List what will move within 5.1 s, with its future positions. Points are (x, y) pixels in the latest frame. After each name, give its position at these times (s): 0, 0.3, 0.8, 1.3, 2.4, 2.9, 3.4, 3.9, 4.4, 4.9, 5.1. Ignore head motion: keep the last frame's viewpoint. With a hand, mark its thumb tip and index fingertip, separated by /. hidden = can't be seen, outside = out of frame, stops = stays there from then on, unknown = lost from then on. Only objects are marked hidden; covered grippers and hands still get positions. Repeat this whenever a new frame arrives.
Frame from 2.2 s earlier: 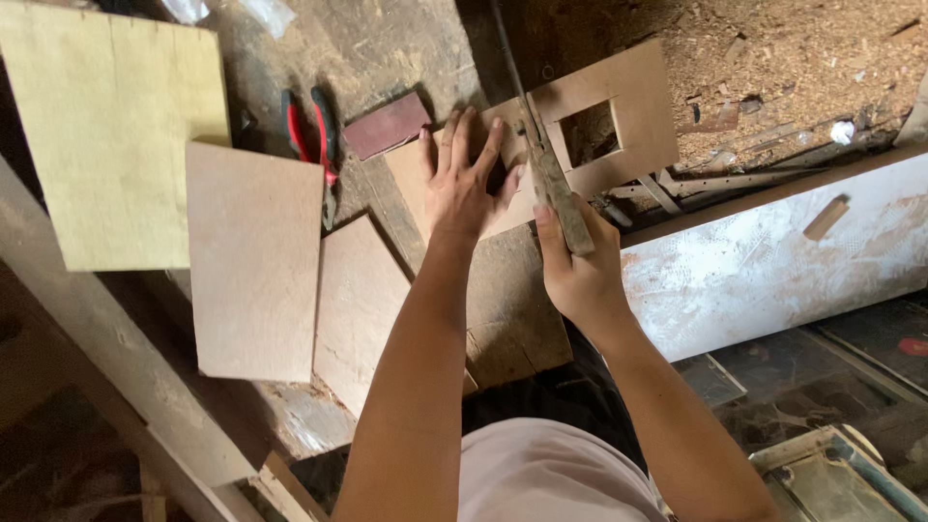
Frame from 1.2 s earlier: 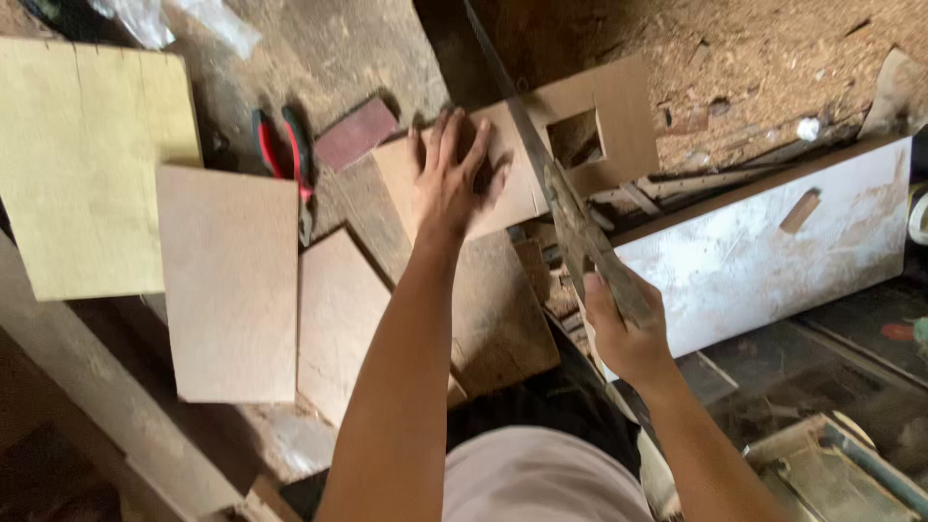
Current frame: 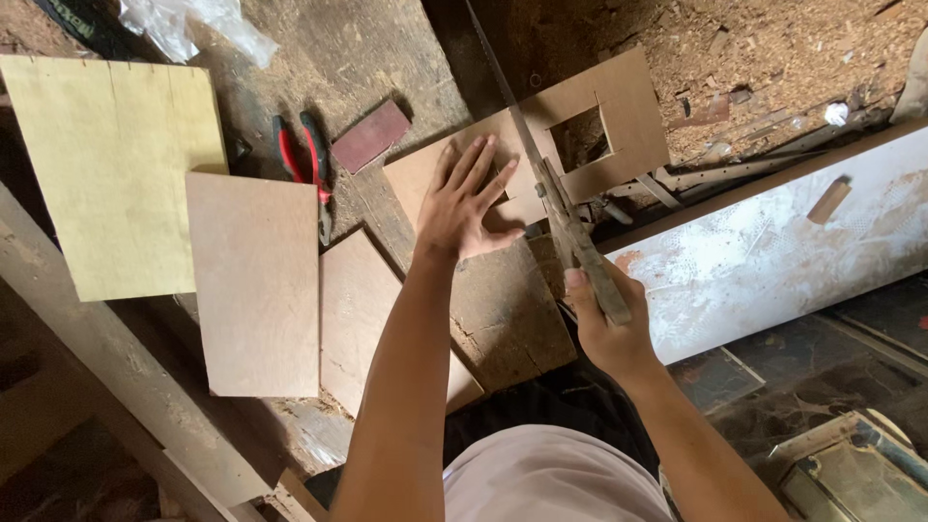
hand saw with wooden handle: (542, 177) (562, 195) (538, 167) (522, 135) (591, 235) (549, 164) (518, 130) (566, 201) (589, 245) (548, 165) (585, 256)
plywood board with square cutouts: (529, 154) (529, 163) (519, 134) (524, 138) (526, 143) (526, 129) stops
left hand: (521, 245)/(515, 161) (522, 246)/(522, 167) (529, 213)/(508, 139) (524, 229)/(512, 150) (526, 217)/(510, 145) stops
right hand: (570, 278)/(568, 289) (597, 292)/(588, 307) (573, 260)/(567, 273) (549, 220)/(538, 225) (648, 352)/(634, 344) (589, 267)/(579, 267) (552, 219)/(548, 234) (597, 287)/(585, 288) (637, 363)/(624, 372) (583, 258)/(575, 273) (631, 375)/(627, 391)

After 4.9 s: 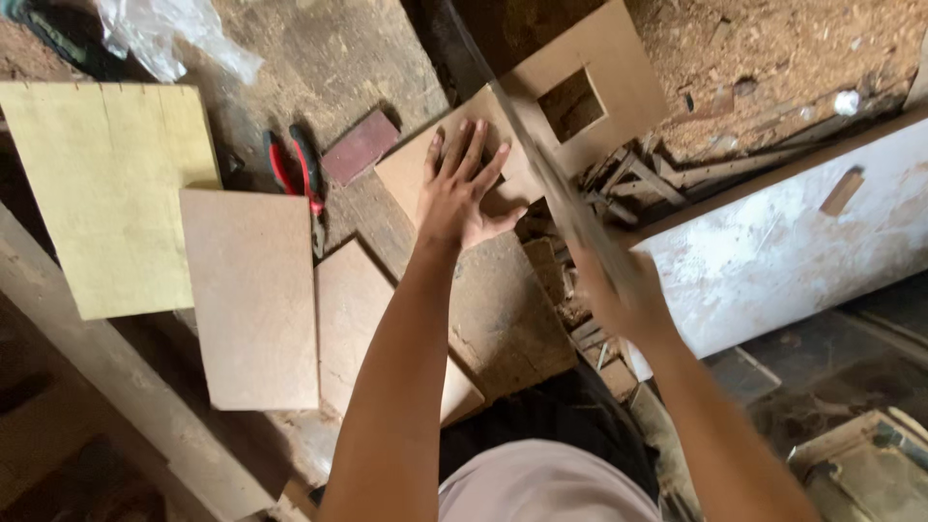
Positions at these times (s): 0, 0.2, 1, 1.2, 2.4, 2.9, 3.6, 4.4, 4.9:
hand saw with wooden handle: (544, 167) (585, 257) (577, 213) (514, 113) (583, 226) (580, 237) (571, 213) (612, 209) (552, 148)
right hand: (582, 259)/(575, 275) (634, 378)/(632, 394) (630, 326)/(623, 333) (564, 206)/(569, 232) (634, 335)/(625, 354) (628, 348)/(622, 364) (618, 324)/(608, 330) (718, 336)/(754, 284) (614, 237)/(623, 200)

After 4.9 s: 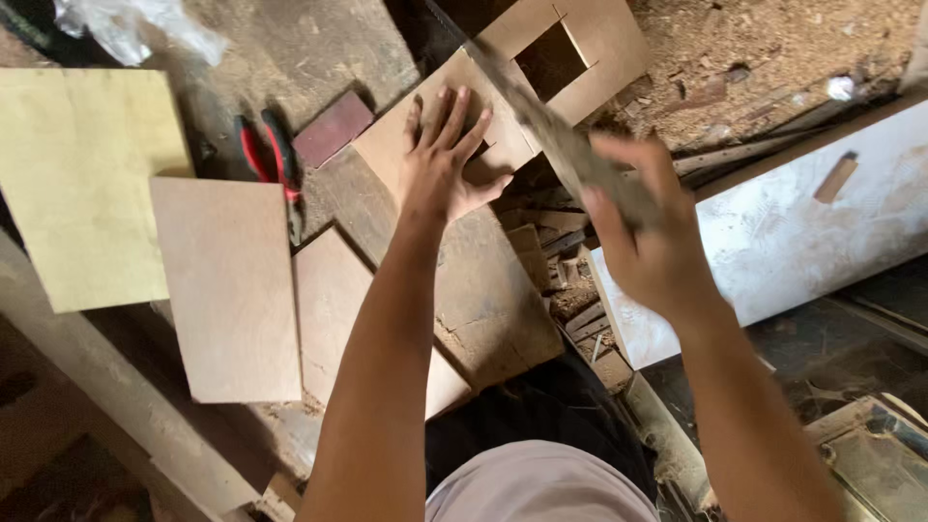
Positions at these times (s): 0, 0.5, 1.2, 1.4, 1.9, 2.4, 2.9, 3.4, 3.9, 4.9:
hand saw with wooden handle: (534, 116) (575, 182) (547, 135) (521, 106) (551, 168) (528, 160) (532, 160) (562, 216) (504, 94) (573, 228)
plywood board with square cutouts: (502, 96) (513, 128) (536, 159) (527, 133) (528, 127) (511, 132) stops
left hand: (514, 187)/(495, 114) (512, 217)/(502, 147) (522, 235)/(523, 170) (524, 220)/(512, 153) (526, 216)/(515, 147) (514, 222)/(501, 149) (514, 227)/(512, 154) (514, 229)/(511, 155) (513, 221)/(510, 151) (510, 221)/(505, 152)
right hand: (600, 208)/(609, 169) (632, 288)/(638, 237) (578, 212)/(579, 175) (564, 192)/(566, 155) (584, 271)/(587, 230) (569, 272)/(571, 227) (574, 253)/(578, 215) (598, 319)/(604, 280) (543, 180)/(539, 151) (618, 335)/(621, 303)

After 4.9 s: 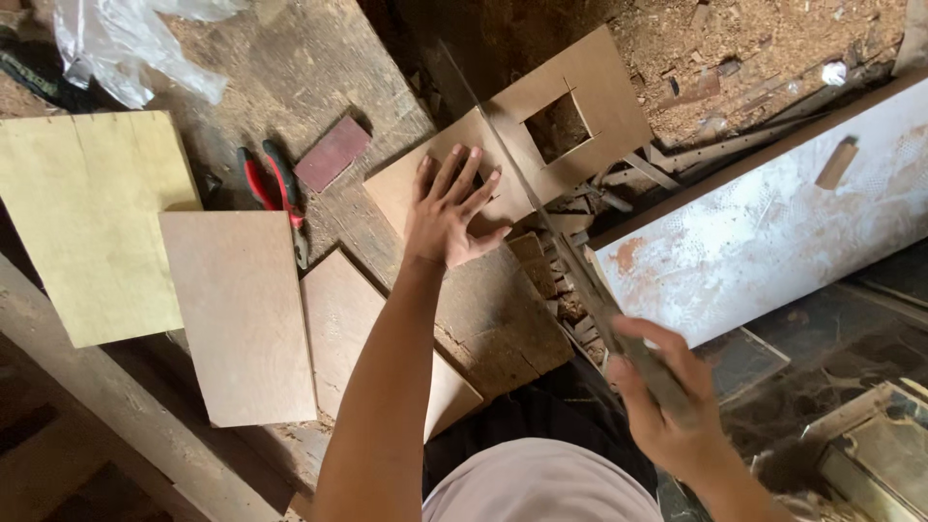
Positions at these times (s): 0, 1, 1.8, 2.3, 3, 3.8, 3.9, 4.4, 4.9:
hand saw with wooden handle: (566, 251) (502, 119) (496, 101) (519, 172) (546, 199) (527, 159) (493, 114) (548, 219) (570, 239)
right hand: (614, 356)/(615, 324) (538, 181)/(533, 157) (523, 164)/(517, 141) (553, 259)/(554, 227) (579, 287)/(573, 248) (549, 212)/(544, 188) (518, 177)/(513, 147) (591, 323)/(588, 283) (614, 355)/(619, 305)

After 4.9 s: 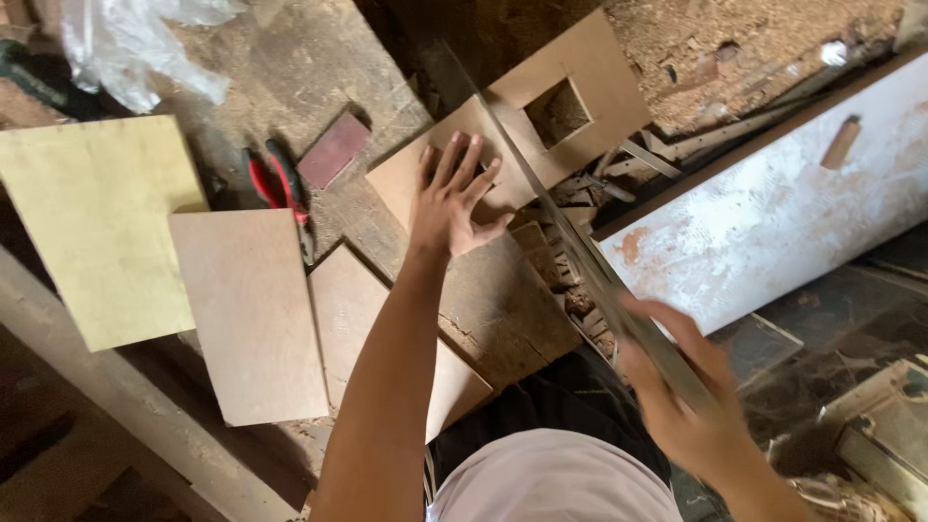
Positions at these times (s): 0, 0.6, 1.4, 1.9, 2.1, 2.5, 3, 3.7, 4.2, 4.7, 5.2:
hand saw with wooden handle: (567, 232) (508, 141) (548, 219) (490, 116) (512, 151) (532, 180) (591, 257) (564, 244) (488, 118) (536, 182) (586, 240)
right hand: (616, 347)/(619, 297) (544, 237)/(539, 199) (583, 299)/(577, 254) (523, 183)/(512, 148) (546, 232)/(541, 194) (577, 272)/(572, 233) (653, 388)/(659, 333) (604, 341)/(605, 294) (520, 186)/(508, 160) (572, 266)/(564, 234) (639, 363)/(642, 319)

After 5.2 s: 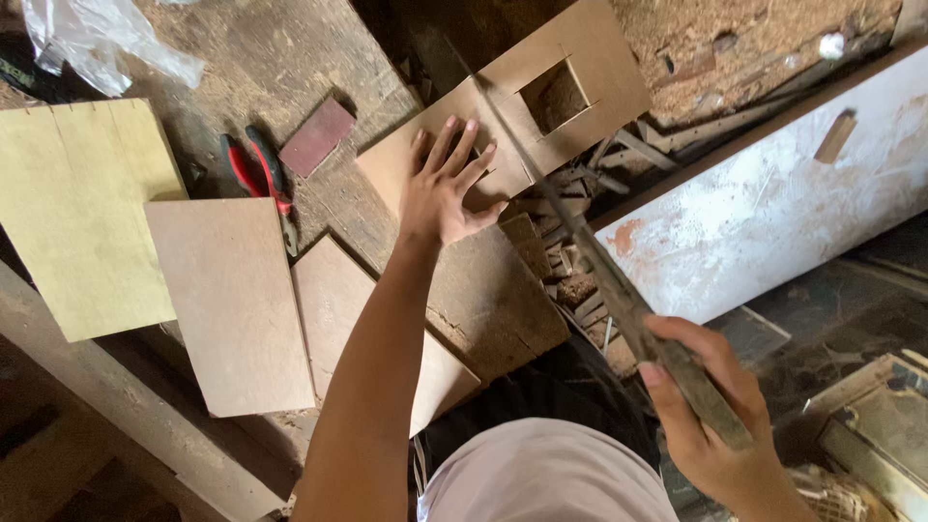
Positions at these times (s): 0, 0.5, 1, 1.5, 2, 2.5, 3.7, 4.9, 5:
hand saw with wooden handle: (587, 241) (516, 131) (527, 177) (571, 213) (541, 144) (515, 206) (542, 210) (511, 167) (518, 172)
plywood board with square cutouts: (503, 125) (504, 125) (496, 124) (509, 136) (509, 125) (515, 166) (511, 160) (498, 143) (501, 143)
left hand: (503, 213)/(491, 149) (499, 215)/(493, 148) (500, 215)/(489, 149) (504, 220)/(502, 155) (510, 212)/(501, 149) (506, 244)/(498, 189) (514, 239)/(504, 176) (506, 226)/(492, 161) (507, 225)/(495, 160)
right hand: (638, 367)/(643, 322) (549, 211)/(545, 181) (559, 258)/(556, 220) (619, 320)/(624, 283) (590, 233)/(589, 204) (521, 323)/(526, 284) (582, 309)/(581, 255) (548, 252)/(546, 202) (552, 262)/(548, 214)

